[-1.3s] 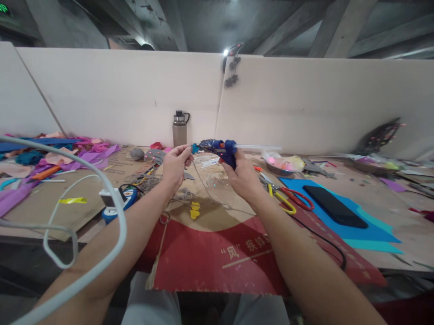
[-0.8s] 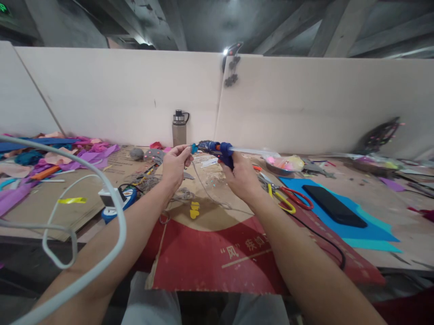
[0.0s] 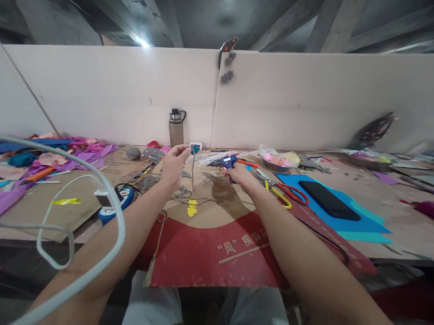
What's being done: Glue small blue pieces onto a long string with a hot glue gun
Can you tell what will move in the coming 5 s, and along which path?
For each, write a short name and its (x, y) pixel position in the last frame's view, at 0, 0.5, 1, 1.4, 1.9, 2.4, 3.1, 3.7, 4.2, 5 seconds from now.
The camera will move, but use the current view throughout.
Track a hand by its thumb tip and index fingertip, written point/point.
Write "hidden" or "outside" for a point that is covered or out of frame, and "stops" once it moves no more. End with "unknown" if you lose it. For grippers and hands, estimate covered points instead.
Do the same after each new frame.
small blue piece: (195, 149) (200, 158) (207, 156) (208, 158) stops
long grey string: (193, 188) (194, 189) (207, 195) stops
left hand: (192, 149)/(190, 149) (200, 156)/(199, 152) (205, 155)/(202, 154) (206, 157)/(203, 158) (208, 157)/(210, 155) (211, 159)/(210, 160) (211, 159)/(208, 160) (209, 159)/(207, 161) (213, 162)/(212, 160) (211, 159)/(210, 157)
right hand: (224, 170)/(229, 171) (203, 164)/(212, 156) (213, 157)/(214, 162) (215, 157)/(215, 163) (217, 156)/(216, 159) (214, 161)/(213, 163) (213, 160)/(213, 163) (214, 159)/(210, 160) (215, 159)/(214, 159) (217, 157)/(216, 164)

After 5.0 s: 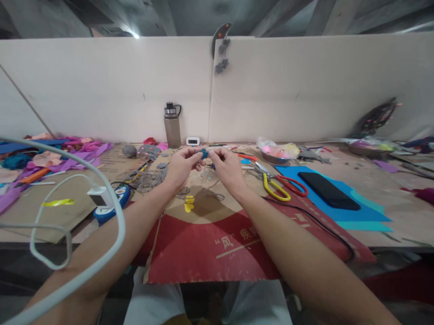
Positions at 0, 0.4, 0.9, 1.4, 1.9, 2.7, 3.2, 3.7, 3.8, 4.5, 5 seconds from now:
blue hot glue gun: hidden hidden hidden (224, 168) (229, 153) (213, 142) (212, 143) (212, 144) (211, 144) stops
small blue piece: (205, 153) (205, 154) (193, 149) (188, 149) (185, 148) (185, 152) stops
long grey string: (203, 191) (203, 191) (199, 182) (200, 188) (198, 189) (196, 186) stops
left hand: (205, 154)/(205, 152) (206, 155)/(205, 153) (194, 148)/(190, 148) (186, 149)/(185, 149) (184, 147)/(182, 148) (185, 150)/(183, 151) (187, 150)/(184, 152) stops
right hand: (211, 152)/(211, 159) (210, 152)/(210, 160) (211, 156)/(212, 166) (227, 175)/(229, 174) (228, 162)/(229, 158) (211, 154)/(209, 151) unknown

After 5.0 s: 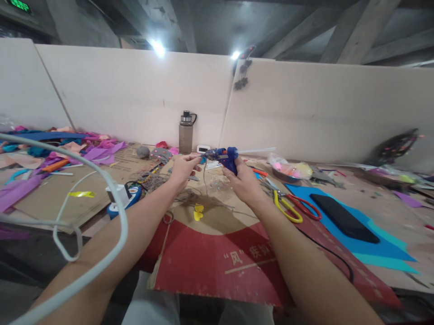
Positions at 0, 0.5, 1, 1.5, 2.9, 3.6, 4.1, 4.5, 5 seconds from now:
blue hot glue gun: (226, 157) (226, 157) (226, 157) (224, 159) (226, 178) stops
small blue piece: (203, 160) (203, 160) (203, 160) (202, 158) (218, 163) (218, 164) (219, 165) (221, 163) (222, 172)
long grey string: (207, 193) (207, 194) (207, 193) (207, 193) (216, 194) (217, 197) (225, 201) (223, 201) (220, 197)
left hand: (203, 158)/(202, 160) (204, 157)/(202, 159) (204, 158)/(202, 159) (203, 157)/(201, 158) (217, 163)/(216, 163) (219, 164)/(215, 163) (219, 167)/(215, 166) (224, 168)/(218, 167) (220, 166)/(219, 170)
right hand: (225, 168)/(223, 158) (225, 168)/(224, 158) (225, 168)/(223, 157) (224, 169)/(224, 161) (224, 167)/(225, 166) (227, 164)/(226, 166) (225, 164)/(226, 170) stops

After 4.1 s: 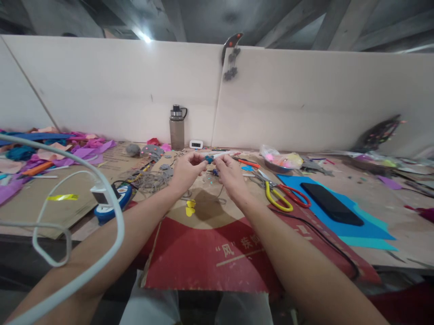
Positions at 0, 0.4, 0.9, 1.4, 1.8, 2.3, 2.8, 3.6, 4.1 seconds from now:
long grey string: (216, 196) (214, 196) (211, 192) stops

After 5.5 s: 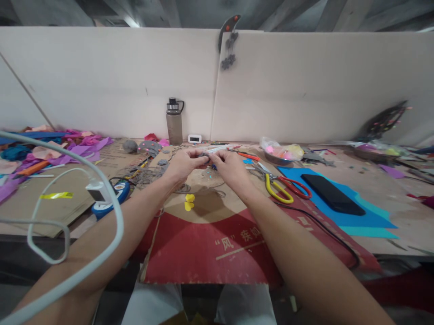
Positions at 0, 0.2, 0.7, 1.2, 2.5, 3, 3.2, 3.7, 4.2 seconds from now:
right hand: (210, 154)/(209, 164) (210, 154)/(209, 165) (208, 156)/(210, 159) (212, 153)/(212, 154) stops

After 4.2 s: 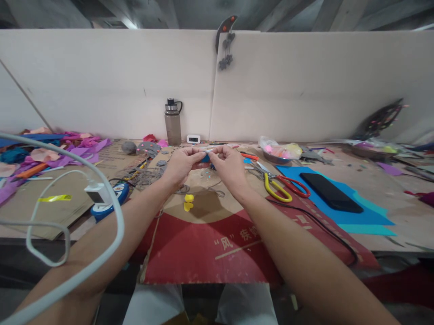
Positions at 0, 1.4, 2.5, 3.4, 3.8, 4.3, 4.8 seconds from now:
small blue piece: (205, 158) (187, 150) (187, 145) (170, 135) (173, 137) (170, 136) (176, 138)
long grey string: (205, 188) (196, 187) (195, 187) (173, 189) (183, 232) (182, 246) (177, 229)
left hand: (209, 153)/(207, 155) (187, 145)/(185, 147) (186, 142)/(184, 144) (169, 132)/(166, 134) (170, 134)/(168, 136) (168, 130)/(166, 136) (173, 135)/(170, 138)
right hand: (211, 153)/(212, 157) (210, 168)/(212, 175) unknown

